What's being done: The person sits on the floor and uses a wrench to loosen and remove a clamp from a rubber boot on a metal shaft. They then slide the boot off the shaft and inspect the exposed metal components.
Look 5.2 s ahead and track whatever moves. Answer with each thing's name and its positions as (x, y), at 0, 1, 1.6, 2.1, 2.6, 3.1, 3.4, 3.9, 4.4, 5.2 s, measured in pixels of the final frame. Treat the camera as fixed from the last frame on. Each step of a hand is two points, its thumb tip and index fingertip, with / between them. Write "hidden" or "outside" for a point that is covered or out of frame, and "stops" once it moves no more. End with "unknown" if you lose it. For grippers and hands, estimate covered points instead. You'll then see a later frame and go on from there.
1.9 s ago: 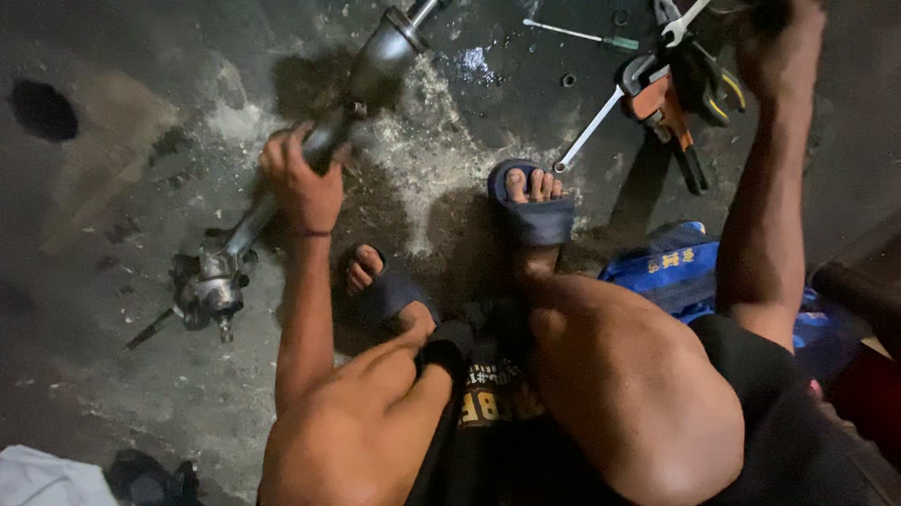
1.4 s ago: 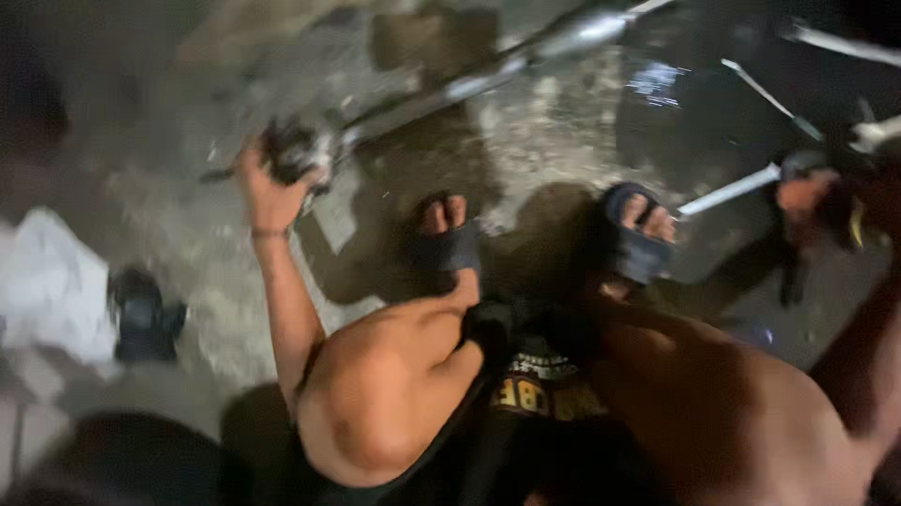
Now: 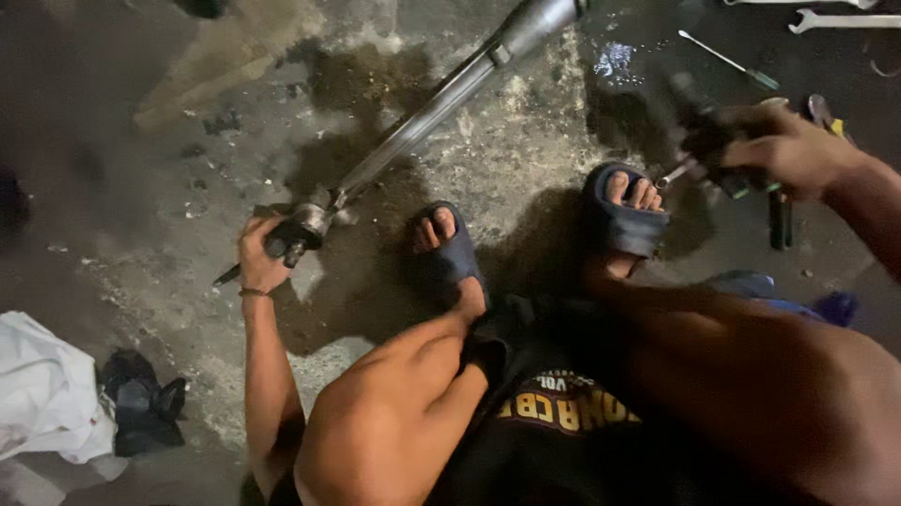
long metal steering rack shaft: (420, 124) (445, 100) (442, 99) (440, 106) (406, 127) (405, 128) (435, 112) (409, 123) (422, 128) (430, 128)
dark clamp-style wrench with green bolts: (715, 145) (339, 190) (310, 186) (275, 193) (290, 185) (299, 193) (266, 166) (305, 183) (355, 235) (303, 280)
left hand: (297, 237)/(287, 216) (310, 221)/(292, 204) (297, 221)/(280, 203) (317, 232)/(285, 213) (303, 238)/(278, 224) (293, 240)/(274, 227) (300, 245)/(278, 223) (299, 229)/(283, 208) (303, 241)/(282, 222) (277, 246)/(261, 221)
right hand: (723, 162)/(712, 140) (375, 238)/(342, 202) (343, 220)/(302, 191) (319, 188)/(304, 171) (336, 212)/(318, 196) (318, 236)/(315, 213) (315, 207)/(275, 188) (323, 236)/(303, 200) (391, 255)/(375, 226) (324, 291)/(303, 294)

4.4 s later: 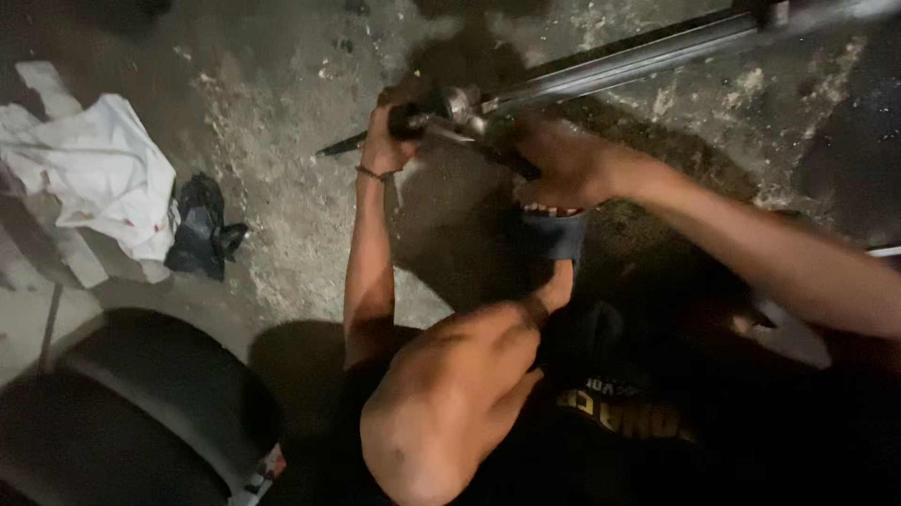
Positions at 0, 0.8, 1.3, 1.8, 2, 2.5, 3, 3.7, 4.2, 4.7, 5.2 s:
long metal steering rack shaft: (619, 67) (610, 71) (572, 72) (573, 67) (593, 69) (733, 61) (737, 62) (741, 63) (732, 67) (740, 59) (627, 68)
dark clamp-style wrench with green bolts: (504, 152) (422, 173) (400, 178) (452, 158) (394, 181) (383, 182) (435, 167) (364, 181) (438, 182) (385, 174) (424, 178)
left hand: (433, 133)/(421, 104) (396, 125)/(393, 93) (401, 107)/(393, 117) (397, 116)/(395, 114) (437, 125)/(440, 107) (642, 359)/(638, 316) unknown
right hand: (532, 190)/(525, 152) (438, 194)/(415, 187) (404, 191)/(401, 203) (444, 144)/(439, 164) (392, 197)/(376, 203) (375, 191)/(367, 196) (419, 165)/(410, 176) (366, 193)/(364, 170) (412, 172)/(406, 185) (380, 182)/(360, 147) (402, 157)/(387, 151)

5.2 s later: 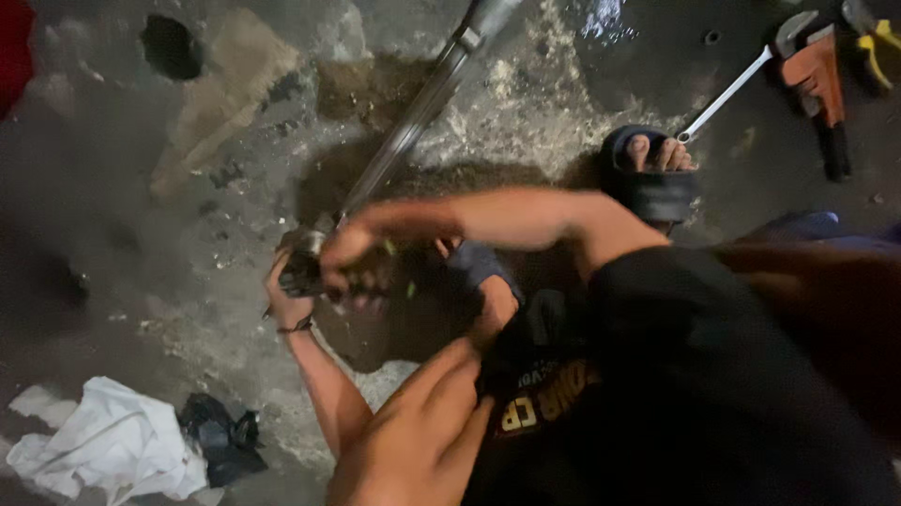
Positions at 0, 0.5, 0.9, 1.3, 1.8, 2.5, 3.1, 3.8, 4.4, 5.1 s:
long metal steering rack shaft: (400, 136) (394, 142) (425, 125) (386, 155) (405, 139) (402, 143) (402, 148) (399, 147) (398, 139) (388, 143)
dark clamp-style wrench with green bolts: (366, 278) (332, 319) (347, 292) (337, 312) (344, 299) (335, 306) (341, 315) (362, 285) (336, 312) (329, 319)
left hand: (359, 268)/(350, 243) (297, 266)/(290, 249) (329, 298)/(322, 276) (368, 347)/(360, 324) (313, 300)/(307, 284) (301, 269)/(296, 255) (307, 275)/(300, 261) (308, 278)/(297, 261) (316, 284)/(298, 267) (451, 439)/(454, 397)
right hand: (335, 278)/(327, 279) (338, 330)/(311, 316) (357, 296)/(333, 276) (345, 335)/(320, 286) (359, 314)/(336, 274) (314, 321)/(320, 296) (329, 331)/(331, 318) (325, 312)/(336, 305) (308, 331)/(308, 317) (300, 338)/(308, 321)

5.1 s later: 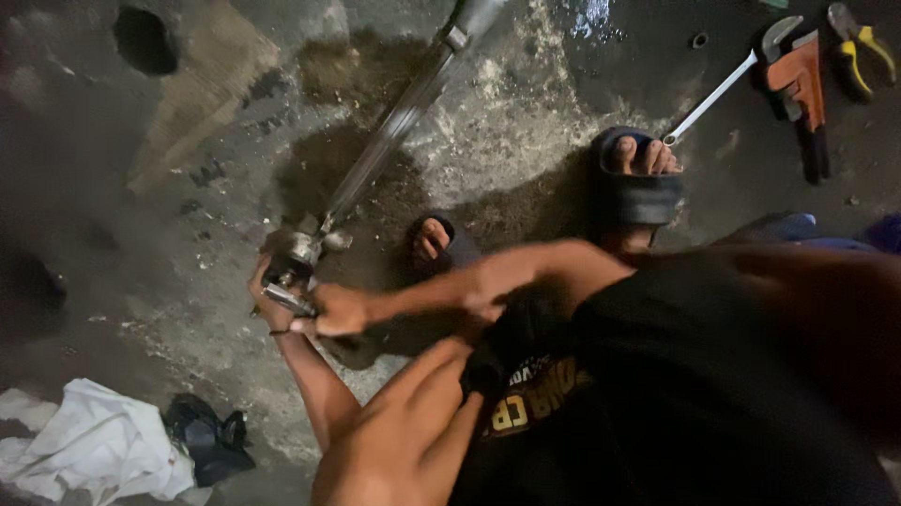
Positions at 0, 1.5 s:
dark clamp-style wrench with green bolts: (321, 312) (380, 250)
left hand: (455, 435)/(459, 392) (318, 255)/(282, 235)
right hand: (291, 332)/(300, 314) (397, 261)/(385, 262)

